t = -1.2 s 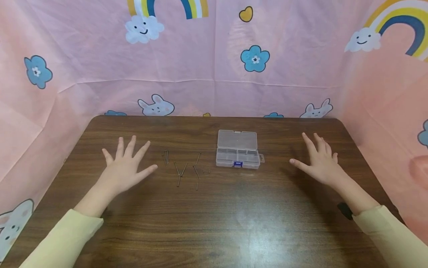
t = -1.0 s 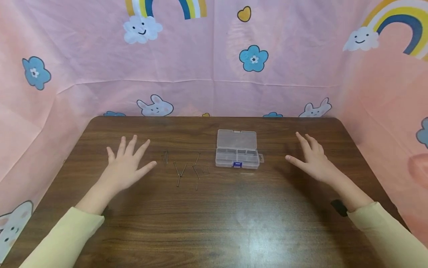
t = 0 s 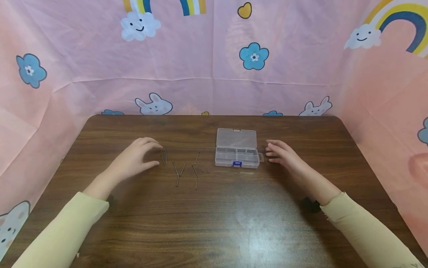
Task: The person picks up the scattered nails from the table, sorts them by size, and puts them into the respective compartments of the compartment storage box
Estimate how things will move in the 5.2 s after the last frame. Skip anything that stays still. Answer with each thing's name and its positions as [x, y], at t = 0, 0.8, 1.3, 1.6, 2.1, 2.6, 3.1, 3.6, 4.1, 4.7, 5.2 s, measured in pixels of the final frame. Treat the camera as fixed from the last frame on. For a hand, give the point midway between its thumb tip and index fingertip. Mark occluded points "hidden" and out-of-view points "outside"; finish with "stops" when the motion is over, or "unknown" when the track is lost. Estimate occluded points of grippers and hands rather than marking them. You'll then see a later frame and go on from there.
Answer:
long metal nail: [162, 156] [162, 156] [164, 161] [166, 163] [168, 162] [172, 158] [192, 150] [211, 149] [226, 150] [228, 154] [226, 155]
left hand: [154, 155] [155, 159] [155, 161] [154, 162] [154, 161] [159, 156] [178, 151] [198, 149] [213, 149] [217, 152] [211, 147]
right hand: [260, 143] [252, 156] stops

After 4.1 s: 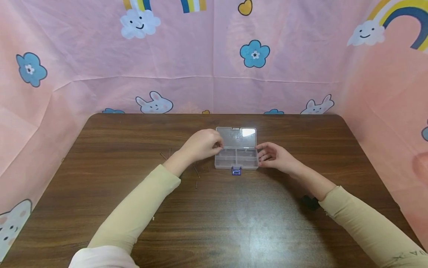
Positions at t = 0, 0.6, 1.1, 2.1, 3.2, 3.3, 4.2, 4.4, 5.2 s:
long metal nail: [163, 156] [163, 156] [163, 156] [163, 156] [165, 157] [167, 157] [170, 153] [172, 150] [192, 145]
left hand: [214, 148] [218, 151] [212, 146] [164, 145] [157, 156] [157, 156] [157, 151] [159, 149] [179, 144]

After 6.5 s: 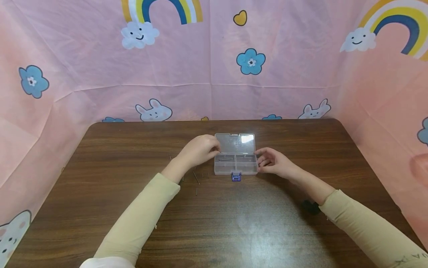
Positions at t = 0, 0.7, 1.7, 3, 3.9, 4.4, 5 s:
long metal nail: [171, 159] [171, 159] [171, 159] [171, 159] [175, 159] [178, 157] [195, 149]
left hand: [213, 152] [216, 156] [198, 151] [169, 153] [164, 158] [166, 156] [181, 149]

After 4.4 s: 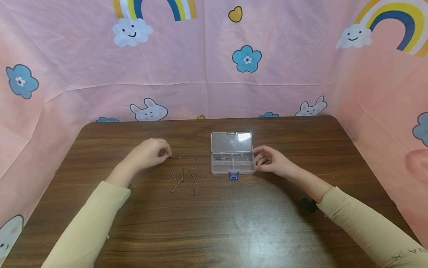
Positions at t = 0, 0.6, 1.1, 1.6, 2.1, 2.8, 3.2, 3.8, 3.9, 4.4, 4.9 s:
long metal nail: [175, 157] [191, 149] [206, 148] [218, 152] [224, 156] [222, 158] hidden hidden hidden hidden hidden
left hand: [162, 156] [177, 149] [192, 148] [206, 150] [211, 154] [204, 150] [191, 150] [175, 158] [173, 159] [169, 164] [167, 167]

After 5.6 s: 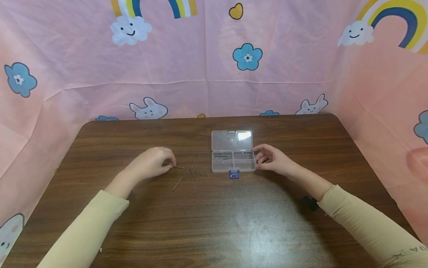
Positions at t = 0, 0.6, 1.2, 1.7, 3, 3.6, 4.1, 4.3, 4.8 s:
long metal nail: [180, 167] [187, 157] [203, 152] [219, 151] [222, 156] [222, 156] hidden hidden hidden
left hand: [166, 165] [173, 156] [190, 151] [205, 149] [210, 152] [193, 155] [184, 162] [180, 166] [174, 177]

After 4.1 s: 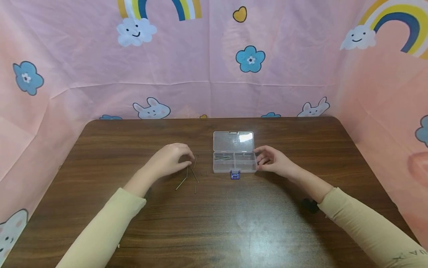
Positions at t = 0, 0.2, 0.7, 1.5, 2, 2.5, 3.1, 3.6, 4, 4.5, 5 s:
long metal nail: [181, 184] [181, 184] [181, 184] [184, 181] [185, 180] [187, 172] [198, 161] [209, 155] [220, 153] [225, 155] [227, 156]
left hand: [186, 161] [182, 165] [176, 177] [176, 182] [173, 180] [173, 170] [186, 159] [197, 153] [208, 152] [215, 152] [218, 154]

